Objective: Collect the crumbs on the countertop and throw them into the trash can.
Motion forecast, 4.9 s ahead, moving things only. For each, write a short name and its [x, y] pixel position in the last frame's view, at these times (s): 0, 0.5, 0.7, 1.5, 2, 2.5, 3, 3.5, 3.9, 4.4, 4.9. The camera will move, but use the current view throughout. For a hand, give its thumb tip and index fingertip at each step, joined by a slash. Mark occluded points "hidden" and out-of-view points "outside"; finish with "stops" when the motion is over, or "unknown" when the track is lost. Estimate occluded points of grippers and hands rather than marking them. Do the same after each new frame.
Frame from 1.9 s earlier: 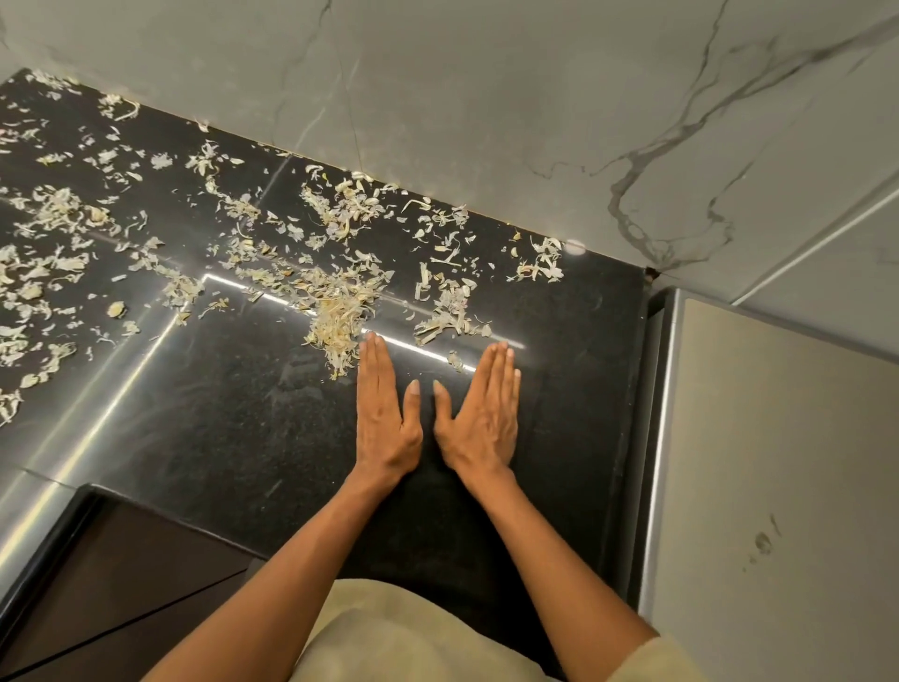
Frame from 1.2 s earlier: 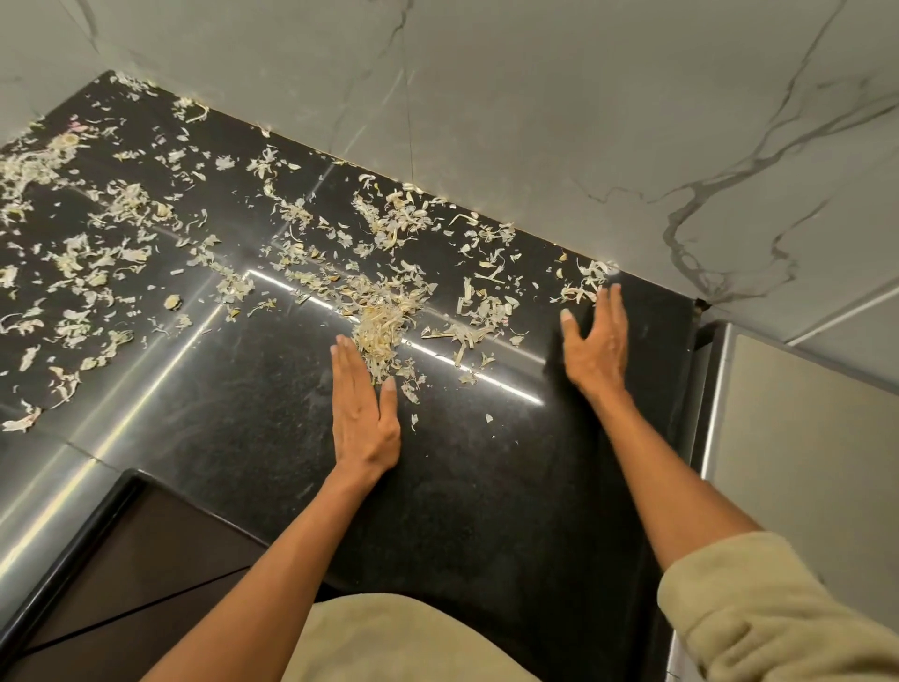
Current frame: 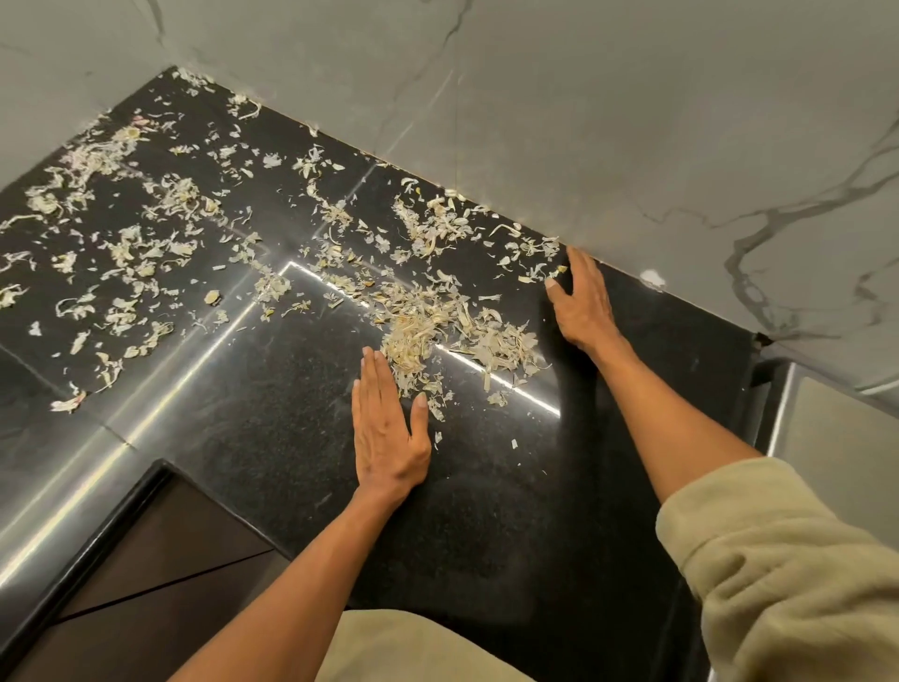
pile of pale paper crumbs: [433, 326] [428, 326] [431, 331] [425, 338] [405, 332] [407, 345] [407, 345] [401, 340] [400, 336] [403, 320] [386, 305]
left hand: [420, 394]/[376, 354] [418, 394]/[375, 354] [421, 396]/[376, 354] [415, 394]/[371, 353] [405, 393]/[368, 356] [396, 400]/[368, 360] [385, 407]/[370, 360] [355, 399]/[354, 352] [347, 393]/[346, 345] [346, 373]/[343, 330] [328, 367]/[315, 327]
right hand: [547, 282]/[568, 249] [469, 313]/[477, 272] [503, 264]/[529, 227] [501, 326]/[522, 296] [428, 356]/[450, 320] [467, 426]/[512, 385] [491, 452]/[554, 430] [378, 417]/[452, 392] [385, 408]/[463, 392] [393, 357]/[457, 328] [380, 322]/[439, 298]

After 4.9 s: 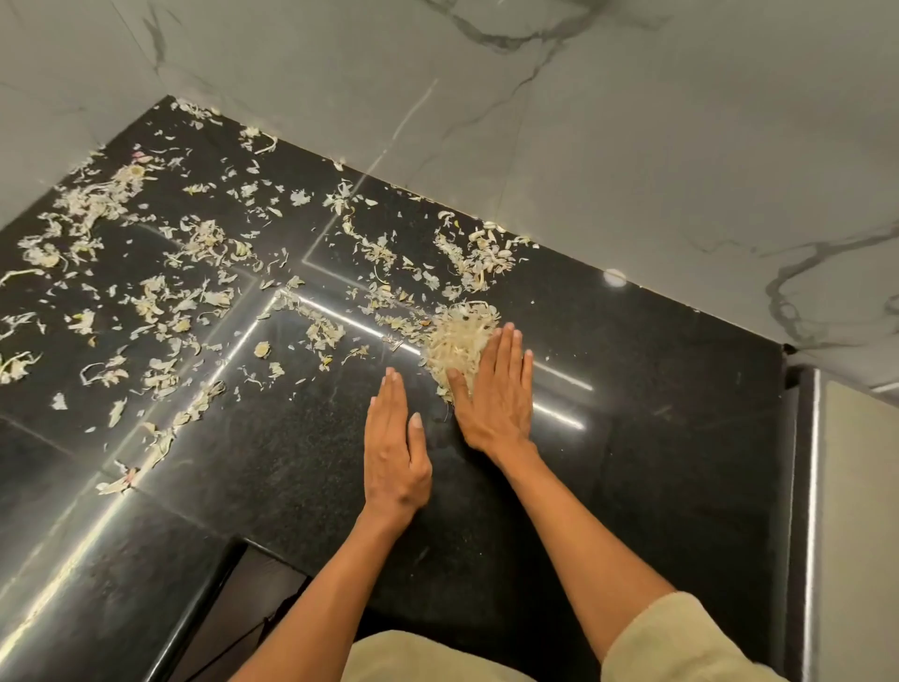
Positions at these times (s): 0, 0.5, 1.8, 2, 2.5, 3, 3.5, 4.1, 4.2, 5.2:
pile of pale paper crumbs: [459, 346] [453, 344] [444, 344] [442, 338] [441, 337] [440, 340] [438, 333] stops
left hand: [413, 415]/[393, 374] [393, 391]/[367, 355] [397, 387]/[365, 351] [397, 387]/[364, 353] [396, 386]/[364, 352] stops
right hand: [458, 364]/[504, 333] [514, 314]/[546, 292] [462, 254]/[471, 223] [436, 281]/[431, 262] [432, 260]/[429, 243] [419, 250]/[422, 225] [469, 239]/[469, 221] [464, 241]/[455, 226] [462, 233]/[457, 215] [456, 247]/[456, 217]

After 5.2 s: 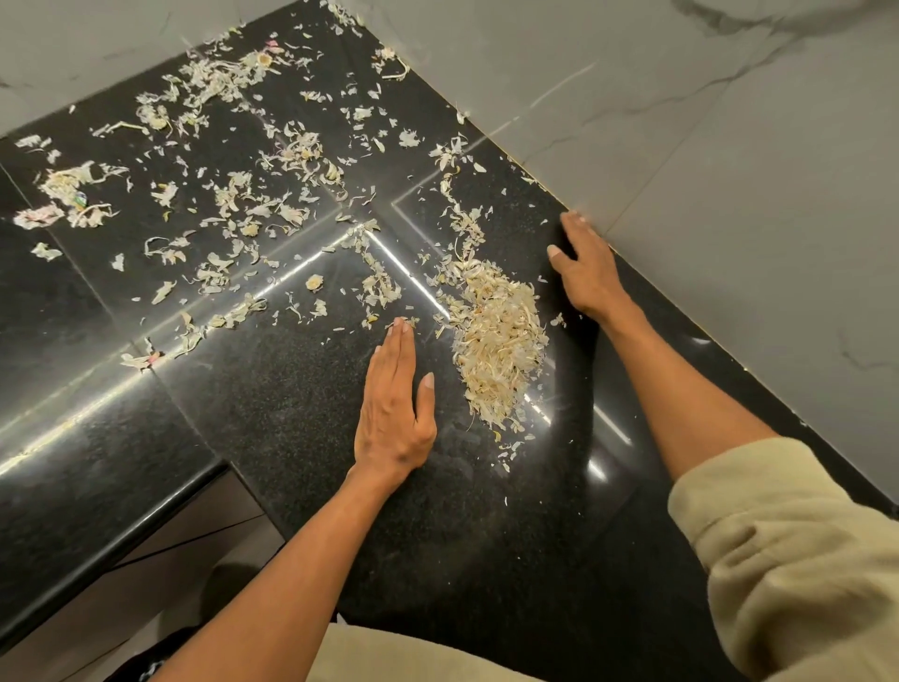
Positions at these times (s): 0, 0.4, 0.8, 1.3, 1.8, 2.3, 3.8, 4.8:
pile of pale paper crumbs: [497, 337] [498, 337] [493, 338] [491, 342] [461, 309] [453, 322] stops
left hand: [426, 375]/[405, 326] [427, 372]/[406, 323] [425, 372]/[405, 325] [425, 374]/[406, 326] [419, 373]/[402, 328] [416, 374]/[399, 328] [415, 390]/[401, 343] [376, 349]/[343, 301]
right hand: [554, 248]/[568, 216] [525, 264]/[517, 244] [535, 291]/[553, 265] [551, 357]/[579, 331] [443, 321]/[491, 296] [530, 438]/[573, 404] [467, 389]/[507, 356] [522, 308]/[564, 285]

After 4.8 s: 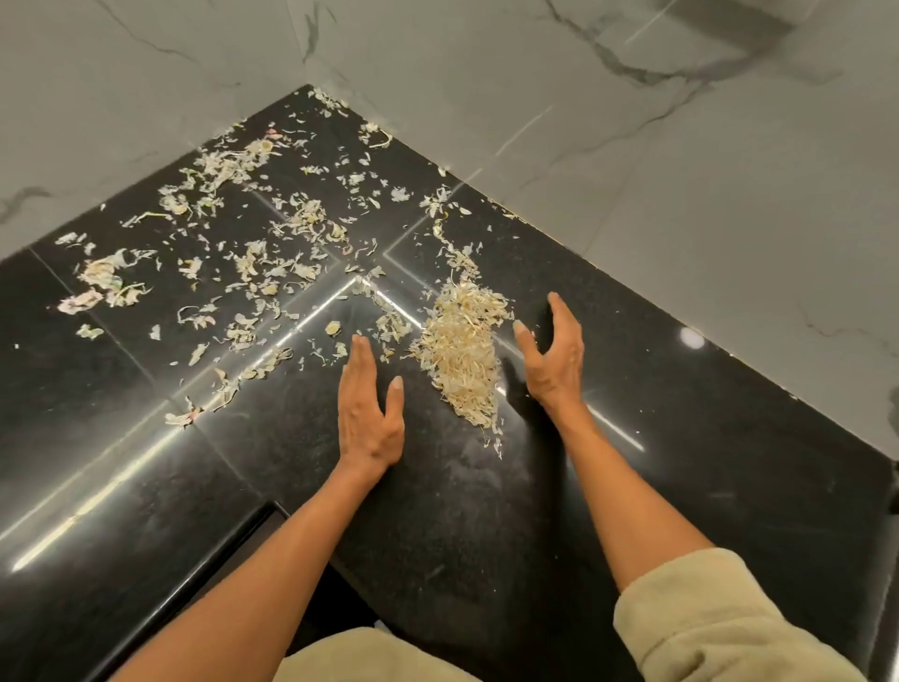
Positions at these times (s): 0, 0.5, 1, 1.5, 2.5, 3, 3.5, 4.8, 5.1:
pile of pale paper crumbs: [462, 349] [454, 352] [424, 394] [420, 396] [397, 375] [372, 348] [372, 344] [373, 358] [373, 358]
left hand: [395, 376]/[360, 339] [414, 347]/[387, 307] [405, 383]/[401, 337] [390, 403]/[375, 352] [362, 406]/[355, 367] [167, 440]/[130, 413] [245, 375]/[211, 344] [72, 295]/[35, 275] [162, 279]/[137, 254]
right hand: [519, 323]/[552, 299] [452, 307]/[467, 283] [398, 358]/[405, 327] [467, 396]/[498, 363] [368, 393]/[426, 348] [346, 371]/[403, 325] [342, 371]/[397, 325] [243, 323]/[260, 292] [246, 323]/[261, 290]

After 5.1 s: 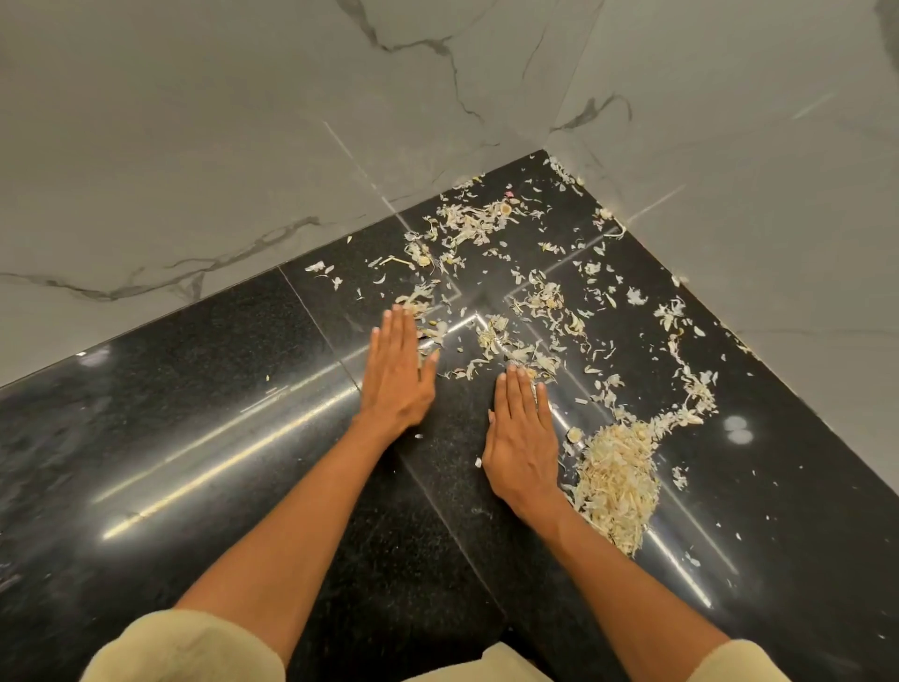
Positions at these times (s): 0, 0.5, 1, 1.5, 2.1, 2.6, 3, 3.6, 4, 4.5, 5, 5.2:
left hand: [432, 350]/[404, 312] [278, 380]/[257, 349] [324, 372]/[300, 336] [408, 350]/[390, 310] [389, 285]/[369, 252] [387, 269]/[367, 238] [456, 294]/[448, 261] [417, 268]/[401, 238] [409, 296]/[400, 269] stops
right hand: [497, 412]/[511, 378] [353, 400]/[353, 347] [367, 376]/[394, 330] [439, 375]/[466, 337] [439, 373]/[467, 334] [436, 376]/[462, 332] [441, 374]/[470, 333] [440, 375]/[466, 333] [421, 375]/[431, 330] [449, 333]/[461, 297] [452, 370]/[462, 333] [488, 367]/[501, 334]

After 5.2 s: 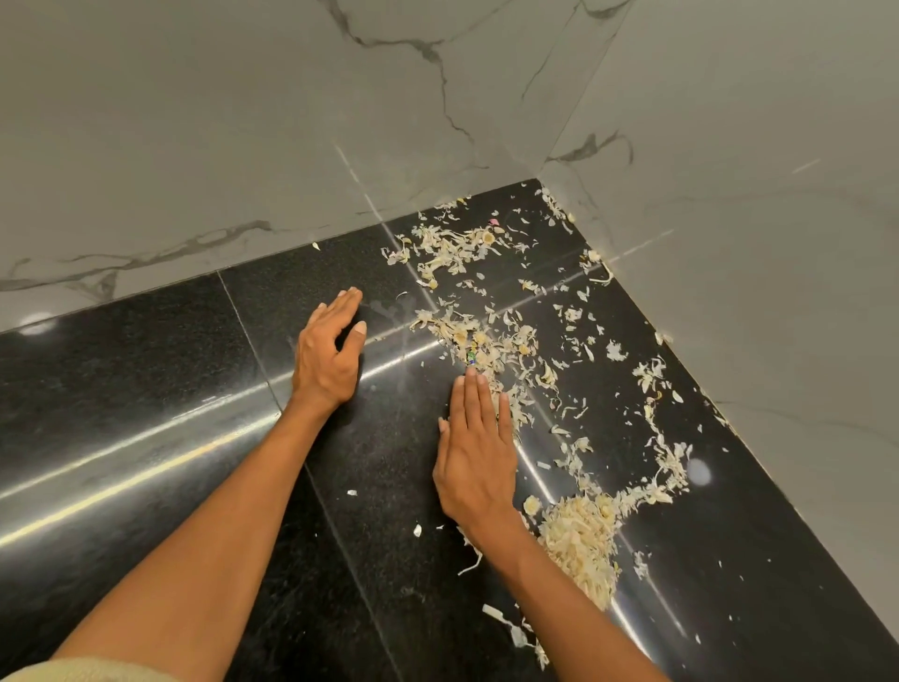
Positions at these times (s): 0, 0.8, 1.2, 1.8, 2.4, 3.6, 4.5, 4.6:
pile of pale paper crumbs: [579, 543] [579, 543] [579, 543] [580, 580] [581, 582] [591, 584] stops
left hand: [361, 325]/[357, 295] [371, 360]/[368, 328] [381, 418]/[375, 377] [474, 554]/[456, 487] [561, 575]/[540, 506] [575, 572]/[548, 509] stops
right hand: [445, 419]/[465, 381] [429, 467]/[449, 422] [452, 490]/[469, 446] [490, 548]/[510, 496] [678, 568]/[695, 537] [633, 583]/[644, 538] [715, 613]/[740, 575] [714, 626]/[749, 594]

